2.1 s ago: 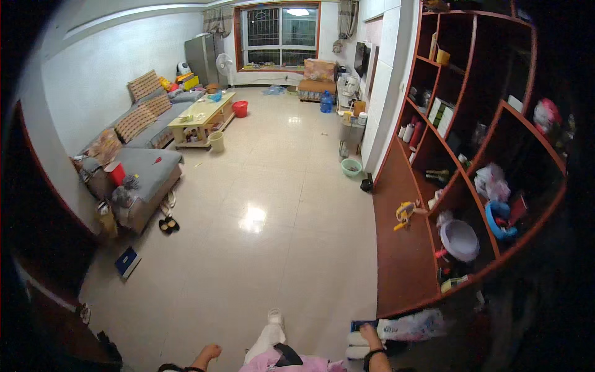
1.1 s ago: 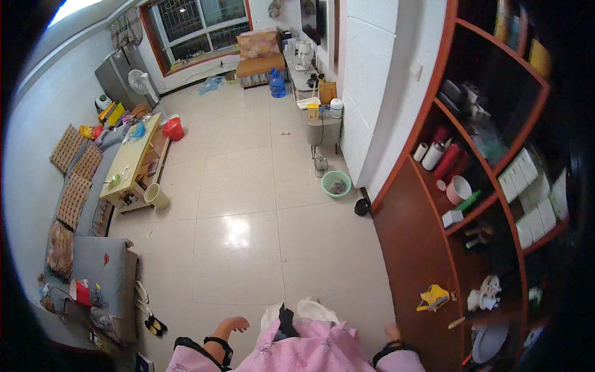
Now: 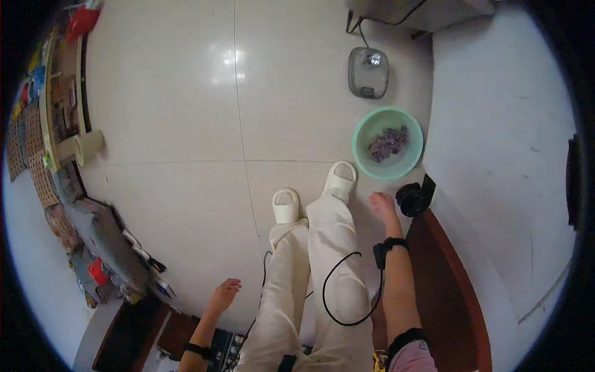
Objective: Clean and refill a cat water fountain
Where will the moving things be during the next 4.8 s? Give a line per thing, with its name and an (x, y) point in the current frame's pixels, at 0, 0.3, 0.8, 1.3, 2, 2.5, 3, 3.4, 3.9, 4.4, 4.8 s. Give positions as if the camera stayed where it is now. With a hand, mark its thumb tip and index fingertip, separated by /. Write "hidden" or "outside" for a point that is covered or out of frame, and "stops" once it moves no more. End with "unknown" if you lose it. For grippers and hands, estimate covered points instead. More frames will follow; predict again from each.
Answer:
gray translucent fountain lid with spout: (369, 73) (369, 73) (369, 73) (361, 68) (353, 57) (349, 56) (353, 56) (358, 59) (361, 55) (341, 21) hidden
left hand: (236, 282)/(238, 278) (243, 272)/(245, 268) (186, 179)/(191, 175) (178, 182)/(183, 182) (171, 167)/(176, 168) (170, 162)/(175, 162) (170, 157)/(174, 156) (172, 157)/(176, 156) (170, 148)/(175, 148) (157, 141)/(163, 140) (98, 115)/(104, 111)
right hand: (374, 188)/(372, 191) (354, 180)/(355, 179) (353, 116)/(383, 108) (358, 95)/(394, 87) (350, 84)/(382, 73) (345, 84)/(378, 72) (346, 83)/(378, 73) (350, 88)/(385, 77) (352, 83)/(392, 77) (338, 69)/(385, 41) unknown

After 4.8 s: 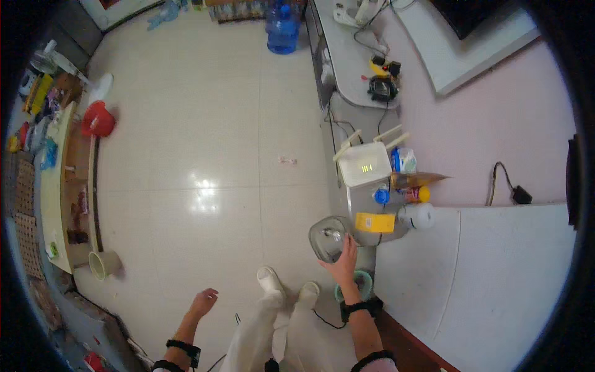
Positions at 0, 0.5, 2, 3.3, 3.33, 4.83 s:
gray translucent fountain lid with spout: (330, 239) (273, 161) outside outside outside (296, 125)
glass kettle with white handle: (366, 9) (366, 9) (345, 16) (341, 42) (340, 44) (339, 260)
left hand: (214, 294)/(215, 291) (175, 213)/(178, 209) outside outside outside/(231, 1) (277, 113)/(277, 123)
right hand: (322, 258)/(348, 232) (274, 184)/(312, 150) (344, 17)/(350, 23) (338, 41)/(338, 41) (334, 44)/(334, 44) (338, 267)/(333, 275)

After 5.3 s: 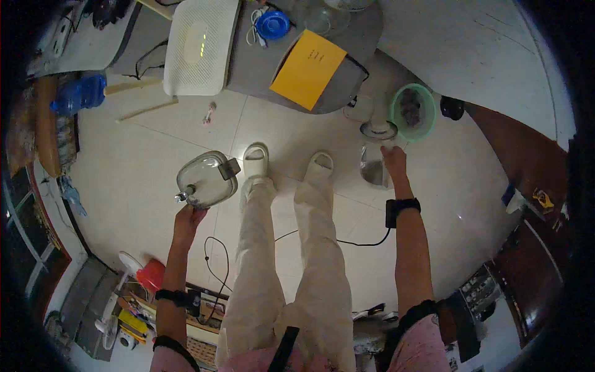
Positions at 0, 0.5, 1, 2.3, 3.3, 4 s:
gray translucent fountain lid with spout: (207, 179) (207, 190) (210, 183) (207, 182) (207, 185) (198, 166)
glass kettle with white handle: (377, 152) (367, 127) (373, 133) (383, 128) (379, 132) (372, 139)
left hand: (189, 202)/(199, 198) (194, 214)/(203, 210) (199, 210)/(207, 205) (196, 210)/(205, 205) (197, 213)/(206, 208) (187, 198)/(199, 192)
right hand: (382, 144)/(390, 151) (363, 106)/(374, 120) (368, 106)/(377, 115) (363, 96)/(377, 104) (363, 97)/(373, 105) (387, 162)/(390, 159)

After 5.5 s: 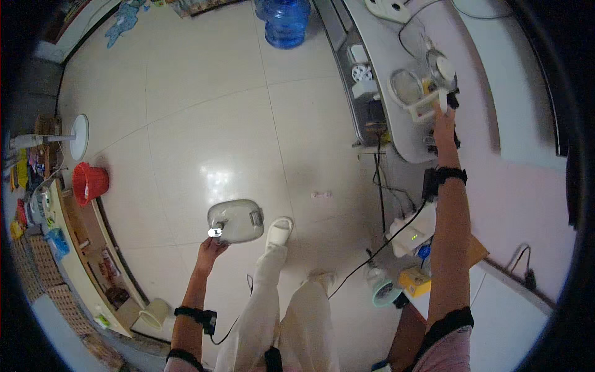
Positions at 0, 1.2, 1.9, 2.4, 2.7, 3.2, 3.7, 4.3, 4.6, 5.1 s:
gray translucent fountain lid with spout: (236, 221) (367, 297) (379, 276) stops
glass kettle with white handle: (422, 82) (453, 260) hidden hidden hidden hidden hidden hidden hidden hidden
left hand: (214, 235)/(220, 234) (358, 289)/(355, 287) (375, 270)/(370, 268) (375, 270)/(372, 264) (375, 267)/(373, 262) (377, 268)/(371, 266) (378, 268)/(371, 266) (375, 271)/(369, 270) (373, 269)/(367, 269) (376, 269)/(371, 265)
right hand: (433, 99)/(439, 97) (360, 313)/(384, 306) (372, 288)/(394, 286) (371, 288)/(392, 285) stops

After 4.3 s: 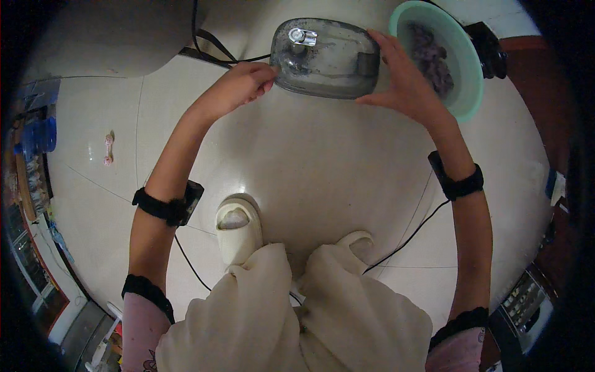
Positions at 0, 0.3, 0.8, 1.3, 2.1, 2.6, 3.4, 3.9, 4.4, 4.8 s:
gray translucent fountain lid with spout: (325, 58) (324, 61) (323, 61) (311, 52) stops
left hand: (277, 65)/(266, 85) (273, 71)/(265, 91) (271, 63)/(268, 74) (256, 54)/(258, 54) (244, 75)/(254, 71) (245, 74)/(253, 71) (255, 82)/(255, 62) (241, 52)/(247, 51) (262, 62)/(255, 34) (260, 59)/(256, 34)
right hand: (364, 91)/(371, 28) (363, 91)/(368, 29) (358, 98)/(372, 35) (339, 89)/(367, 31) (365, 121)/(382, 79) (360, 120)/(367, 86) (354, 118)/(365, 82) (353, 120)/(367, 81) (342, 89)/(375, 35) (344, 91)/(379, 32)

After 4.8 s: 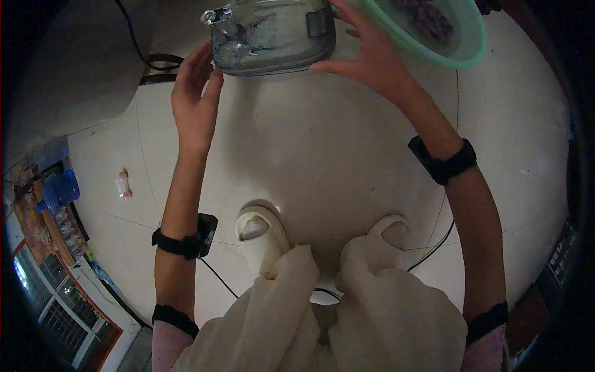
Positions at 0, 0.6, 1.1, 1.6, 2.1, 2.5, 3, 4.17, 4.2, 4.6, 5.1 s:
gray translucent fountain lid with spout: (273, 34) (276, 35) (273, 38) (276, 32) (272, 21) (272, 14) (273, 19) (272, 28) (273, 26) (274, 28) (275, 23)
left hand: (218, 67)/(207, 43) (219, 67)/(211, 43) (220, 82)/(211, 49) (217, 72)/(218, 47) (203, 62)/(204, 36) (193, 47)/(199, 18) (197, 51)/(203, 23) (207, 66)/(210, 37) (206, 64)/(211, 35) (205, 69)/(211, 41) (207, 63)/(211, 32)
right hand: (318, 68)/outside (319, 71)/outside (313, 75)/(326, 5) (319, 64)/outside (315, 60)/outside (311, 38)/outside (312, 44)/outside (315, 60)/outside (315, 59)/outside (319, 61)/outside (319, 53)/outside

